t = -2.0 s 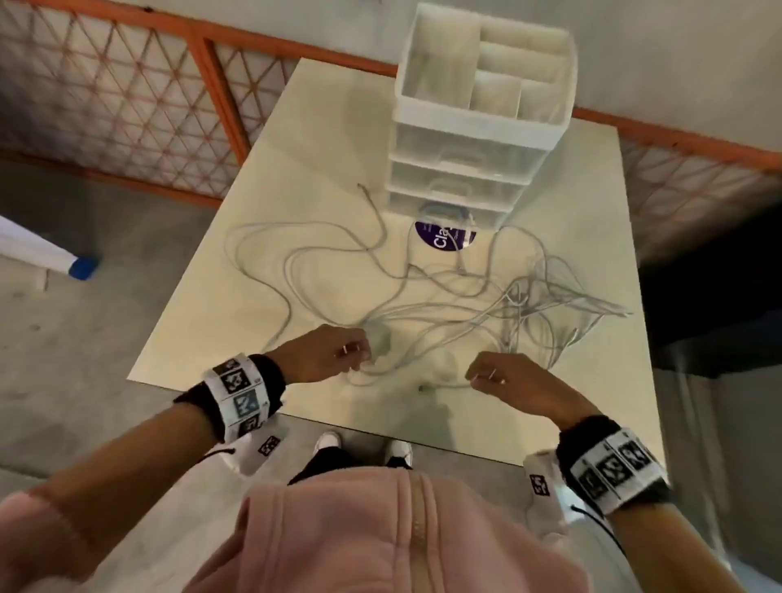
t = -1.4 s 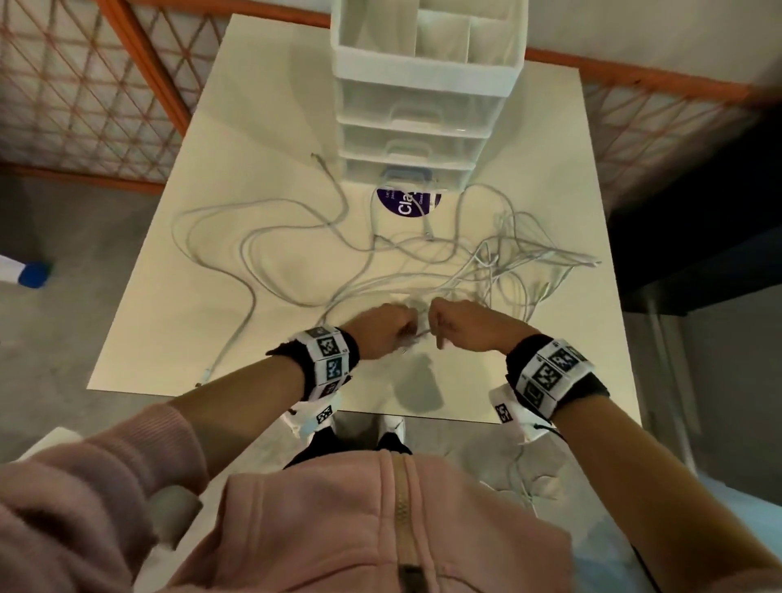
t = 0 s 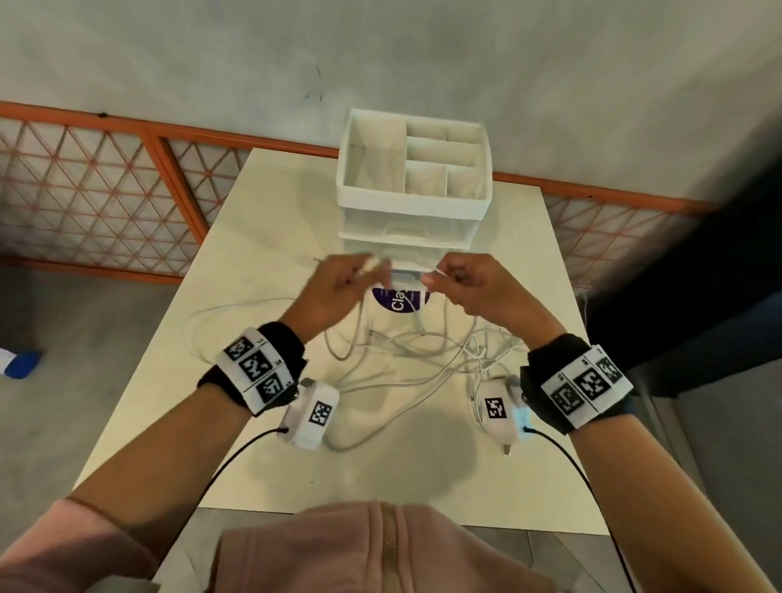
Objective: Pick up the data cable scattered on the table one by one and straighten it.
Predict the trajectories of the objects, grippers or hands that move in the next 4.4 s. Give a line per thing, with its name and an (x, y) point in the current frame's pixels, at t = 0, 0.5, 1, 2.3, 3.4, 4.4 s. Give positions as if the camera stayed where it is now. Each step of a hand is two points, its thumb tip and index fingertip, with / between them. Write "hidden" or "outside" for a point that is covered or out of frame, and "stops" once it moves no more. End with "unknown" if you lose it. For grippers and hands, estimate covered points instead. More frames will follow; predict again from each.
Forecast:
bunch of white data cables: (409, 348) (400, 353) (402, 352) (341, 355) (336, 382) (388, 354)
left hand: (387, 264)/(392, 283) (308, 265)/(284, 240) (314, 227)/(318, 235) (170, 325)/(181, 340) (277, 257)/(294, 281) (240, 251)/(228, 260)
right hand: (426, 276)/(435, 292) (461, 290)/(454, 310) (444, 335)/(446, 347) (256, 420)/(235, 414) (280, 384)/(275, 377) (425, 314)/(450, 331)

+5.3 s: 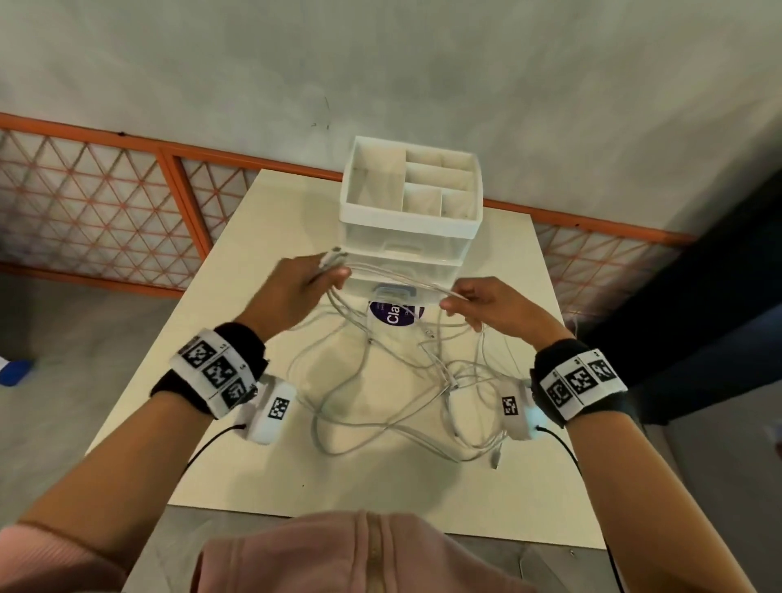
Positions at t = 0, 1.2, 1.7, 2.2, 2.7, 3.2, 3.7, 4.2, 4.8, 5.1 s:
bunch of white data cables: (403, 361) (389, 357) (380, 358) (364, 354) (355, 342) (385, 353) (396, 350) (405, 365) (410, 352) (410, 353)
left hand: (348, 270)/(340, 288) (311, 260)/(299, 276) (327, 280)/(313, 289) (359, 256)/(366, 281) (328, 207)/(338, 236) (354, 305)/(331, 314) (292, 252)/(272, 258) (394, 322)/(417, 276) (360, 256)/(364, 245) (329, 241)/(328, 235)
right hand: (439, 303)/(452, 315) (473, 299)/(471, 293) (401, 365)/(395, 362) (362, 302)/(372, 288) (334, 338)/(347, 332) (386, 287)/(409, 295) (429, 318)/(447, 325) (393, 334)/(414, 337) (441, 295)/(459, 328) (460, 310)/(476, 326)

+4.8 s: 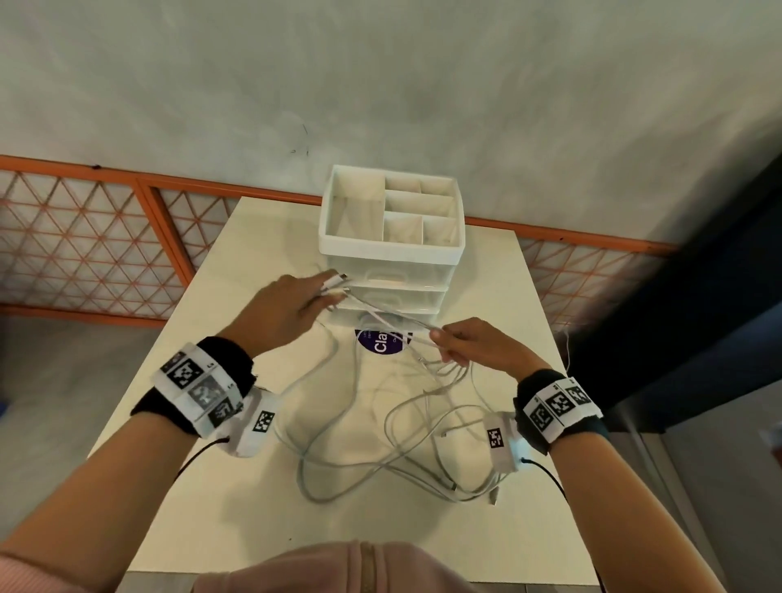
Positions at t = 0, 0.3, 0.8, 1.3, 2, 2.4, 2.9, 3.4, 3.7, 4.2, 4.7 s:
bunch of white data cables: (397, 391) (397, 391) (402, 397) (397, 377) (390, 396) (342, 415) (312, 413) (304, 410) (308, 404) (326, 421) (330, 405)
left hand: (339, 295)/(344, 281) (306, 280)/(306, 273) (408, 359)/(410, 331) (365, 270)/(359, 278) (291, 308)/(281, 307) (255, 389)/(245, 390) (261, 421)/(252, 414) (273, 355)/(243, 362) (254, 276)/(269, 313) (262, 269)/(270, 295) (252, 291)/(230, 296)
right hand: (426, 328)/(447, 361) (447, 340)/(464, 357) (403, 339)/(411, 349) (429, 360)/(440, 368) (474, 324)/(487, 351) (394, 407)/(416, 416) (324, 349)/(335, 338) (299, 324)/(304, 323) (286, 328)/(286, 336) (289, 367)/(301, 370) (374, 328)/(382, 346)

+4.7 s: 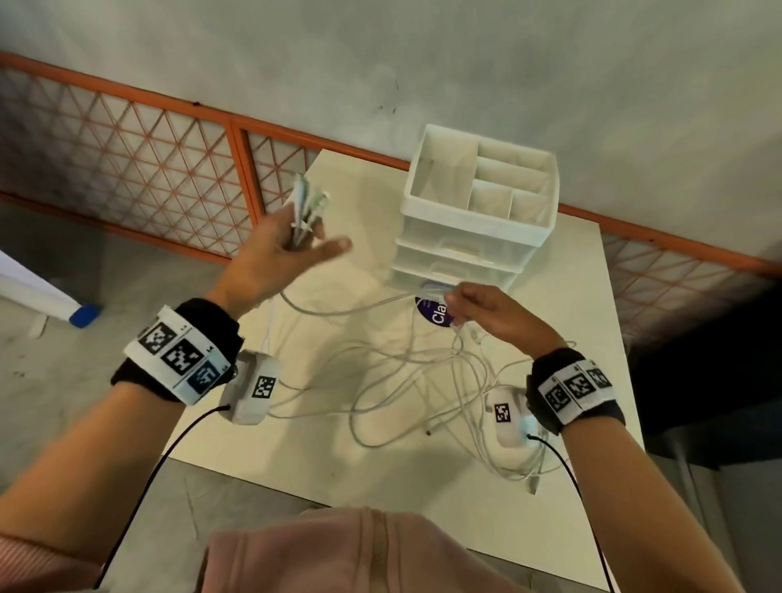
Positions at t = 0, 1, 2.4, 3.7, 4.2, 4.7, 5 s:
bunch of white data cables: (397, 361) (431, 360) (419, 381) (409, 381) (422, 374) (408, 364) (419, 373)
left hand: (347, 236)/(325, 238) (404, 262)/(388, 219) (393, 312)/(372, 300) (412, 316)/(402, 305) (432, 245)/(424, 281) (335, 187)/(354, 217) (387, 219)/(371, 253)
right hand: (446, 296)/(451, 315) (461, 288)/(457, 295) (437, 314)/(431, 317) (460, 311)/(451, 299) (426, 294)/(449, 243) (445, 333)/(454, 358) (467, 295)/(472, 316)

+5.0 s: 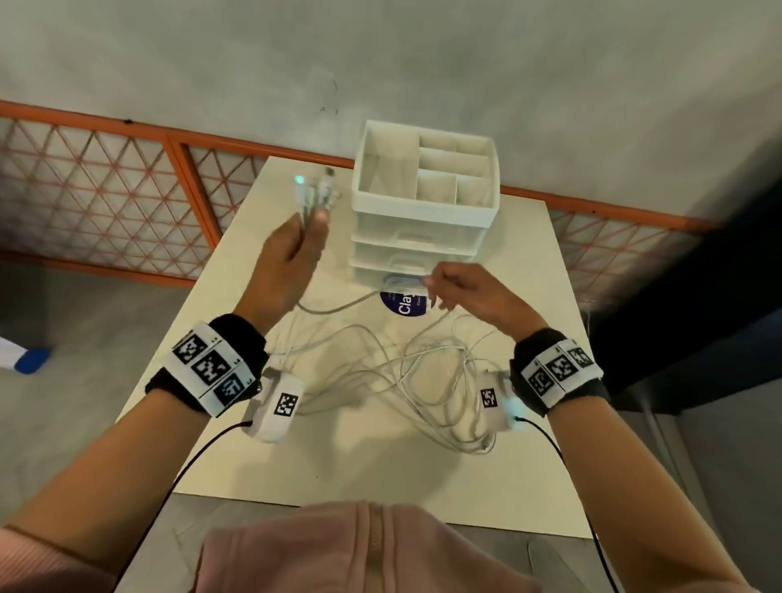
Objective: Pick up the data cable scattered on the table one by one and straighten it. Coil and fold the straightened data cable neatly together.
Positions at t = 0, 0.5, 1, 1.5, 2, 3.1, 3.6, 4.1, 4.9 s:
bunch of white data cables: (385, 361) (399, 365) (407, 363) (396, 355) (405, 367) (336, 290) (355, 285) (341, 235) (302, 283)
left hand: (333, 214)/(322, 250) (297, 200)/(307, 214) (372, 238)/(350, 207) (302, 187)/(300, 205) (346, 317)/(337, 314) (293, 228)/(273, 230) (358, 241)/(358, 257) (298, 187)/(294, 206) (239, 210)/(218, 208)
right hand: (424, 280)/(431, 299) (441, 318)/(446, 337) (419, 231)/(415, 252) (480, 332)/(480, 347) (500, 286)/(492, 295) (358, 292)/(356, 287) (366, 266)/(380, 219) (429, 247)/(421, 259) (430, 332)/(434, 321)

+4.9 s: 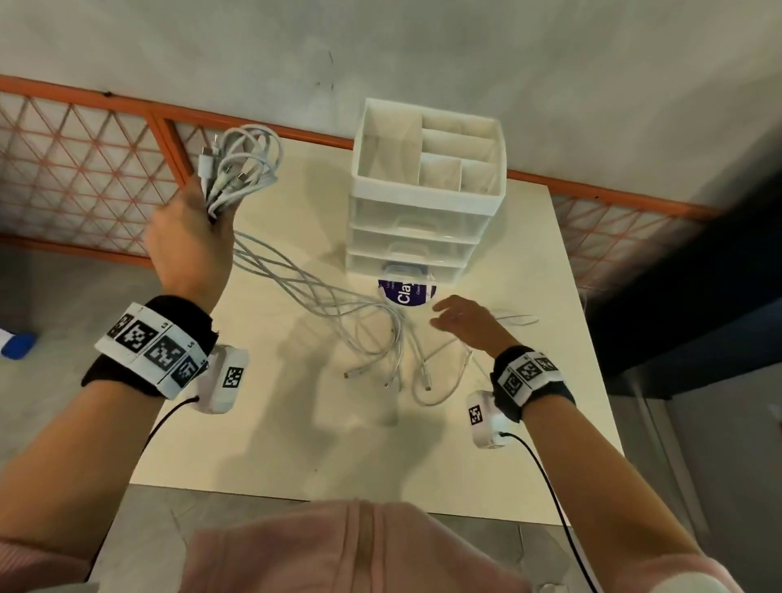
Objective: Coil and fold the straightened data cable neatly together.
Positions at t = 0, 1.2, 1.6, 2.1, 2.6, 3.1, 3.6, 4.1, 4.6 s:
bunch of white data cables: (299, 275) (392, 330) (397, 317) (381, 299) (393, 322) (405, 332) stops
left hand: (230, 197)/(208, 194) (425, 258)/(419, 281) (413, 231)/(427, 264) (349, 176)/(363, 220) (366, 230)/(365, 268) (409, 274)/(418, 294) (408, 273)/(418, 294) (411, 275)/(420, 295) (416, 281)/(420, 297)
right hand: (430, 324)/(434, 312) (421, 286)/(445, 276) (389, 328)/(394, 271) (423, 304)/(445, 306) (451, 342)/(468, 320) (428, 251)/(423, 250) (428, 254)/(417, 245) (422, 269)/(425, 260) (426, 268)/(430, 260)

